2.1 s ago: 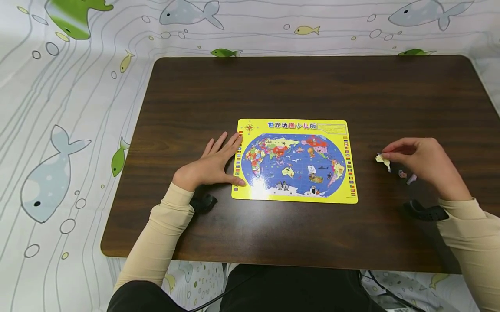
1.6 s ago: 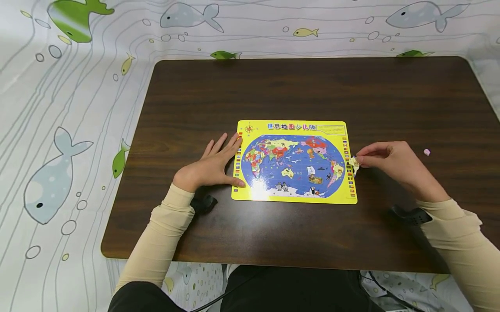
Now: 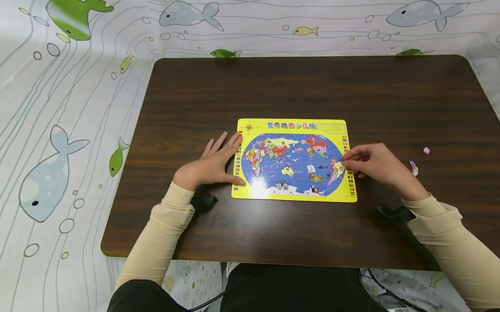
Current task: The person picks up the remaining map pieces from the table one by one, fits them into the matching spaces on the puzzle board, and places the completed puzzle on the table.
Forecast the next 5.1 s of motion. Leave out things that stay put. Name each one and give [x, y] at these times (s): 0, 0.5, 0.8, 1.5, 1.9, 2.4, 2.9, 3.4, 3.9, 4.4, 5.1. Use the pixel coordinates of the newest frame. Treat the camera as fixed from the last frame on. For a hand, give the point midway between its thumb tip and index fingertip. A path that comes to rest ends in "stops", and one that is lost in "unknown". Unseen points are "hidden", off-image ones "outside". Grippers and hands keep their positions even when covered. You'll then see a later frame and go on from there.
right hand: [340, 164] [339, 165] [338, 168] [340, 172] [340, 174] [341, 172] [370, 154] [436, 139] [434, 148] stops

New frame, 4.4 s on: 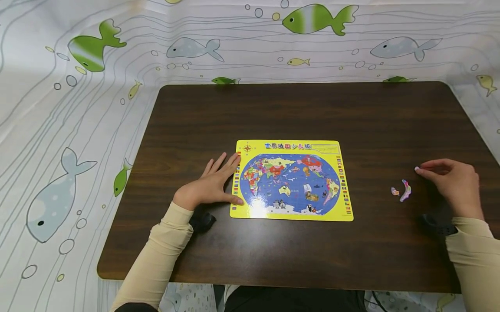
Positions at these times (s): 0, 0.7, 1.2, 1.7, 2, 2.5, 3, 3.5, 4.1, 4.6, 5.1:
tiny pink map piece: [417, 169] [416, 168] [409, 166] [382, 157] [367, 157] [346, 158] [321, 160] [306, 161] [300, 160] stops
right hand: [421, 168] [422, 167] [414, 163] [382, 156] [367, 155] [343, 157] [317, 157] [303, 158] [297, 158] [296, 159] [306, 154]

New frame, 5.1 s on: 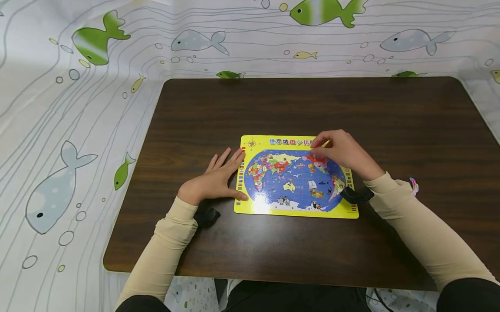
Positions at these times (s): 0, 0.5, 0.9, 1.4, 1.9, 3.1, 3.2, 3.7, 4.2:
long curved pink-purple map piece: [414, 185] [414, 185] [414, 185] [414, 185] [413, 189] [416, 191] [416, 192] [417, 194] [425, 197]
right hand: [311, 150] [377, 151] [401, 159] [414, 174] [412, 177] [413, 176] [414, 177] [415, 182] [416, 182]

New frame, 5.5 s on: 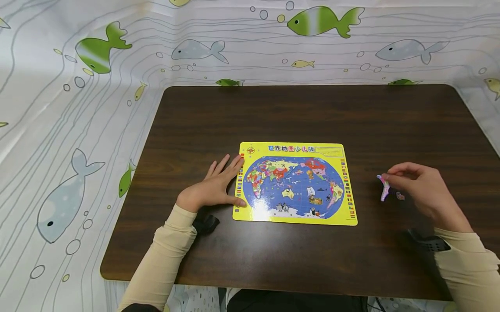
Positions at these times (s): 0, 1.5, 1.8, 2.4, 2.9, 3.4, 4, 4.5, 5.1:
long curved pink-purple map piece: [385, 186] [342, 191] [337, 192] [335, 191] stops
right hand: [383, 177] [344, 184] [342, 184] [339, 183] [335, 187] [328, 185] [326, 191] [325, 194] [338, 185]

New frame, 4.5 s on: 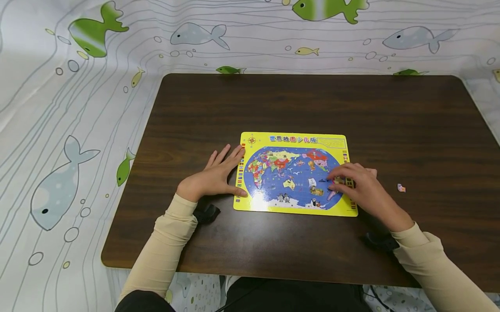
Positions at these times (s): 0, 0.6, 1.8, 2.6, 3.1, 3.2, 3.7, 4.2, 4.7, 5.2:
right hand: [326, 187] [340, 178] [406, 184] [400, 184] [398, 185] [397, 186] [400, 186] stops

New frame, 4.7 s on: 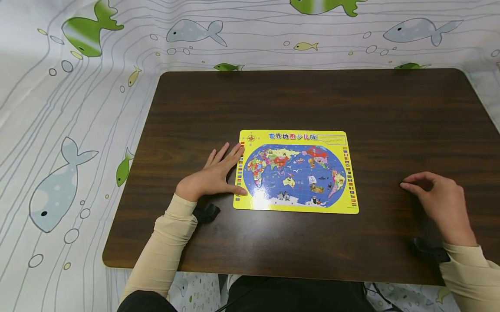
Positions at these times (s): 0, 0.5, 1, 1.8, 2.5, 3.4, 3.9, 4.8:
small orange and purple map piece: [402, 183] [400, 184] [398, 185] [397, 185] [396, 184] [411, 161] [403, 160] [391, 159]
right hand: [405, 184] [404, 184] [406, 182] [403, 183] [400, 186] [413, 169] [410, 160] [392, 157]

